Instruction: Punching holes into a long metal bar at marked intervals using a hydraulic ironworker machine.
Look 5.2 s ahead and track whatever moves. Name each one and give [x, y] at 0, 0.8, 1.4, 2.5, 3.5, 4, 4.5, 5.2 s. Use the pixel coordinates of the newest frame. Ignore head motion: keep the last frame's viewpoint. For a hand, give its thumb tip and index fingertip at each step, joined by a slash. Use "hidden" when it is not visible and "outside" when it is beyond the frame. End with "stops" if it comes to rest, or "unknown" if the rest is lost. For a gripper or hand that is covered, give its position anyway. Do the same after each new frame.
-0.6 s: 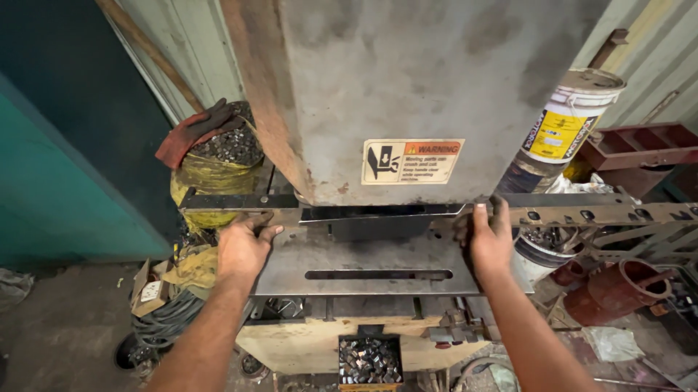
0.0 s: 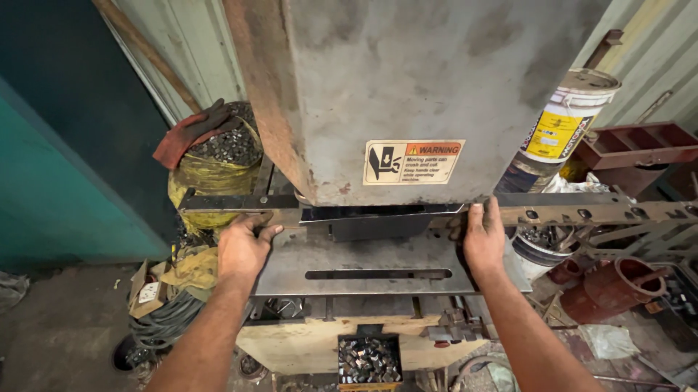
black hinged punch stripper guard: [382, 221] [384, 237] [386, 252] [386, 252] [386, 252] [388, 242] [382, 227] [381, 227]
long rusty metal bar with punched holes: [560, 215] [560, 215] [537, 222] [534, 219] [544, 217] stops
left hand: [280, 227]/[269, 214] [280, 227]/[270, 214] [291, 242]/[292, 230] [307, 244]/[307, 239] [309, 241]/[305, 237] [314, 238]/[311, 234] [319, 235]/[303, 240] [319, 235]/[303, 239]
right hand: [476, 202]/[470, 198] [490, 249]/[500, 235] [539, 226]/[546, 219] [527, 220]/[534, 214] [513, 250]/[515, 235] [484, 248]/[482, 240] [479, 210]/[484, 198] [478, 211]/[486, 197]

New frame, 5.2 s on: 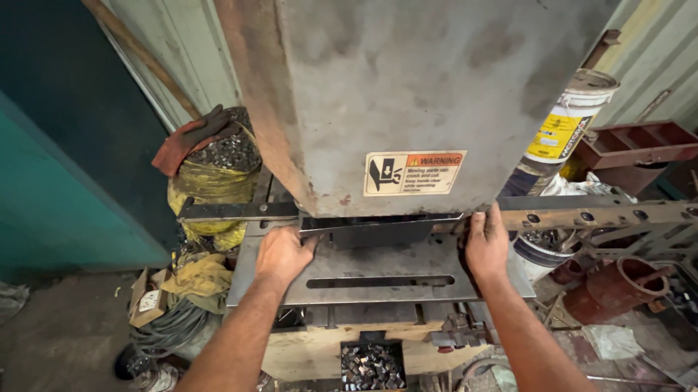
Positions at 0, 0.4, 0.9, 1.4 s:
black hinged punch stripper guard: [381, 229] [377, 231] [382, 247] [388, 253]
left hand: [318, 238]/[302, 242] [317, 238]/[307, 239] [307, 238]/[304, 232] [305, 252]/[302, 240]
right hand: [477, 212]/[485, 197] [472, 212]/[477, 193] [478, 258]/[484, 248] [595, 255]/[598, 250]

